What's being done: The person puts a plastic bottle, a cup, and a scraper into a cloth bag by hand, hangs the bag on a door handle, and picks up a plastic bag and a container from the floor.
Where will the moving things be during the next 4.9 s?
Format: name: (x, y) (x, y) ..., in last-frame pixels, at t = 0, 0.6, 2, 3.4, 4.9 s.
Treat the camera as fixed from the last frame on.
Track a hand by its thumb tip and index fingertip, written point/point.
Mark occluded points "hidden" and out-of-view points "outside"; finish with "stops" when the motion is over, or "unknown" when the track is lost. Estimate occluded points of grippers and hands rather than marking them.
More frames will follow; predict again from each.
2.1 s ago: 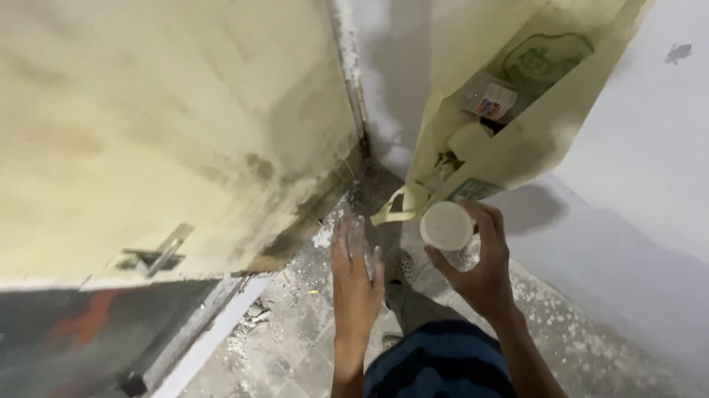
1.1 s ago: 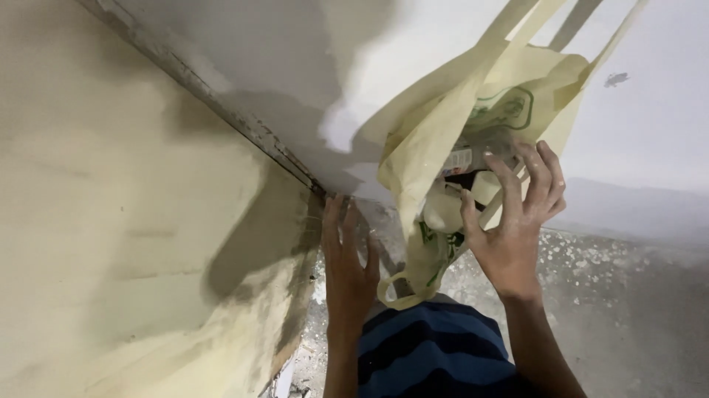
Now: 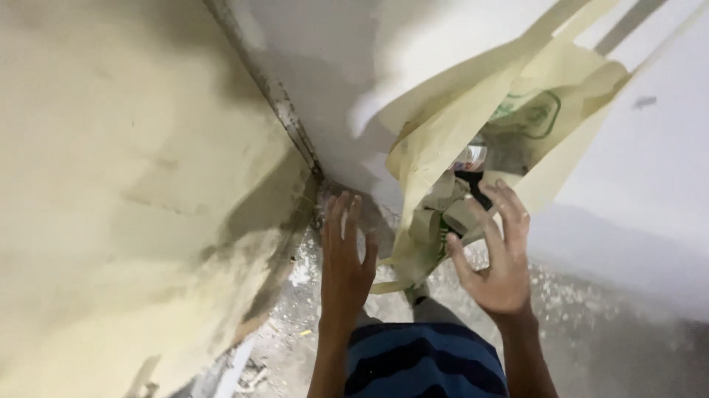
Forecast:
left hand: (372, 232)/(357, 197) (371, 355)/(336, 346) outside outside outside
right hand: (450, 238)/(465, 200) (426, 319)/(401, 275) outside outside outside

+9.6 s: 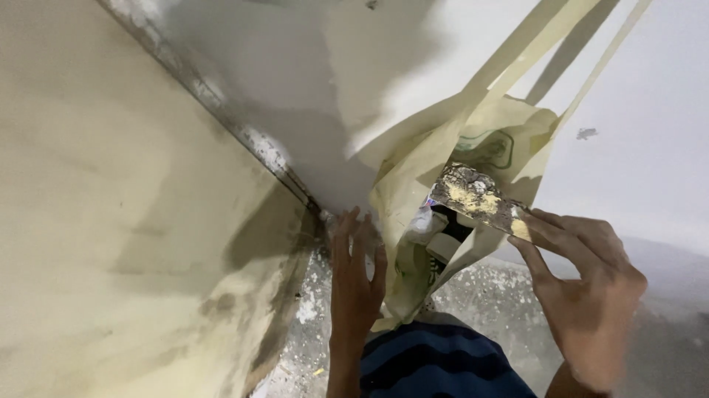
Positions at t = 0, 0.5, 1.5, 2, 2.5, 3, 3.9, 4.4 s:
small white plastic cup: hidden hidden (460, 217) (460, 217) hidden hidden hidden (369, 300)
paint-crusted scraper: (487, 205) (471, 221) (462, 173) (457, 196) (453, 184) (461, 188) (409, 207) (328, 297)
pale yellow cloth bag: (449, 205) (449, 205) (449, 205) (449, 205) (435, 206) (441, 211) (409, 218) (357, 306)
left hand: (381, 248)/(370, 217) (375, 243)/(370, 211) (362, 262)/(357, 229) (378, 266)/(358, 228) (380, 243)/(376, 240) (382, 241)/(375, 235) (359, 280)/(353, 269) (308, 360)/(308, 351)
right hand: (520, 241)/(532, 217) (486, 242)/(490, 228) (475, 185)/(476, 170) (494, 196)/(502, 180) (527, 132)/(534, 133) (569, 110)/(558, 122) (457, 115)/(441, 82) (342, 220)/(319, 217)

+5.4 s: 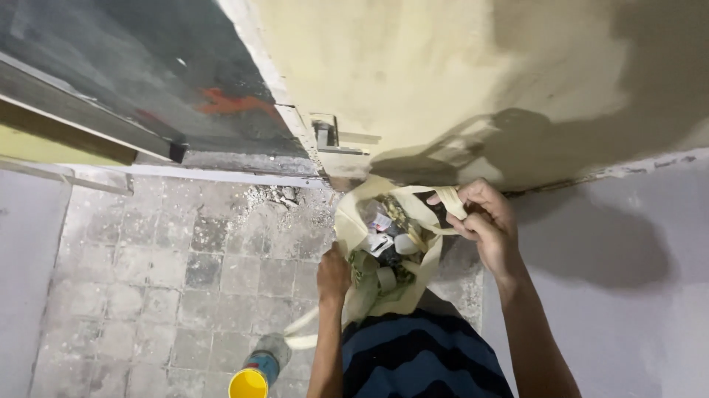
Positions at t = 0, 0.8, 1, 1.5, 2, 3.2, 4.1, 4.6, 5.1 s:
small white plastic cup: (407, 243) (375, 200) (373, 187) (340, 193) hidden hidden hidden hidden hidden
paint-crusted scraper: (403, 222) (365, 181) (361, 171) (327, 178) (348, 192) hidden hidden hidden hidden
pale yellow cloth bag: (388, 249) (364, 218) (364, 213) (339, 223) (348, 227) (336, 205) stops
left hand: (341, 259)/(336, 246) (326, 242)/(329, 245) (327, 241)/(329, 241) (315, 247)/(311, 249) (314, 253)/(315, 254) (379, 367)/(359, 357) outside outside (193, 314)/(171, 298)
right hand: (467, 221)/(462, 206) (401, 150)/(393, 143) (374, 146)/(369, 146) (359, 142)/(340, 134) (357, 162)/(362, 137) (422, 323)/(407, 296) outside (296, 385)/(286, 354) (229, 292)/(224, 265)

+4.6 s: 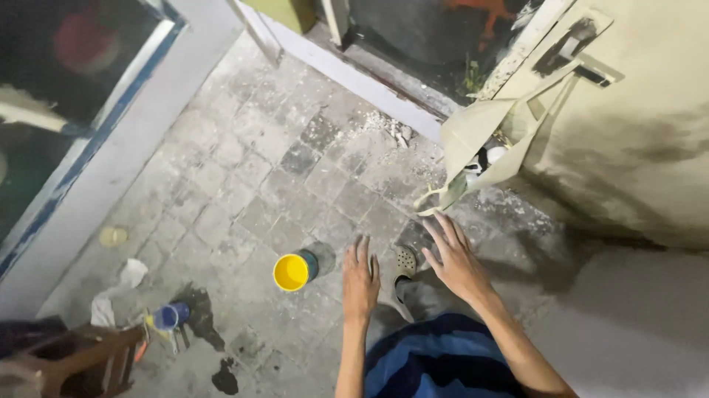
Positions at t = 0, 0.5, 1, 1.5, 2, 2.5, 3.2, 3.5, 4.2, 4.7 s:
small grey tubular container: hidden hidden hidden (404, 128) (394, 129) (384, 123) (470, 149) (485, 150) (494, 128) hidden
left hand: (375, 258)/(366, 236) (349, 152)/(340, 128) (357, 133)/(353, 119) (368, 145)/(366, 135) (363, 140)/(361, 128) (346, 116)/(344, 99) (399, 107)/(408, 86) (414, 108)/(425, 87) (405, 120)/(411, 106) (407, 126)/(413, 110)
right hand: (424, 249)/(427, 220) (391, 149)/(401, 123) (392, 144)/(397, 135) (396, 137)/(402, 125) (392, 131)/(399, 125) (384, 124)/(398, 116) (459, 142)/(476, 138) (477, 144)/(493, 144) (491, 126)/(498, 126) (479, 144)/(496, 132)

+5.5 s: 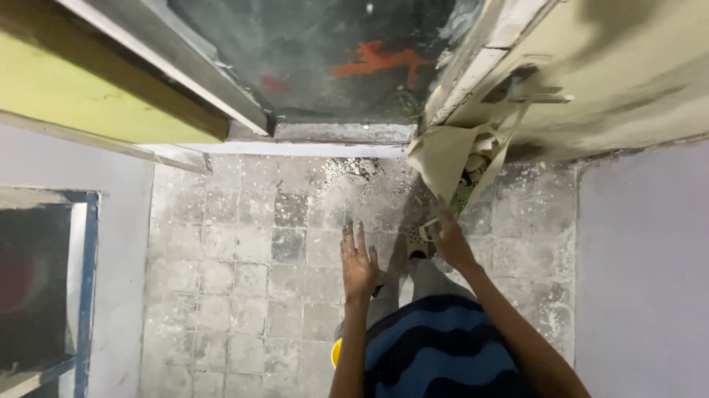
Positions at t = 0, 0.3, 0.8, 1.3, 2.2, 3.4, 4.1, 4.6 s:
crumpled plastic scrap: hidden hidden hidden (375, 176) (378, 198) (475, 170) (463, 147) hidden
left hand: (372, 247)/(359, 224) (343, 240)/(327, 220) (335, 208)/(326, 195) (343, 199)/(335, 187) (343, 207)/(334, 192) (431, 200)/(441, 179) (438, 213)/(421, 188) (424, 251)/(405, 227)
right hand: (432, 226)/(431, 201) (401, 227)/(403, 202) (379, 202)/(378, 184) (375, 182)/(373, 172) (373, 203)/(376, 196) (466, 174)/(469, 170) (457, 156)/(452, 138) (462, 210)/(466, 183)

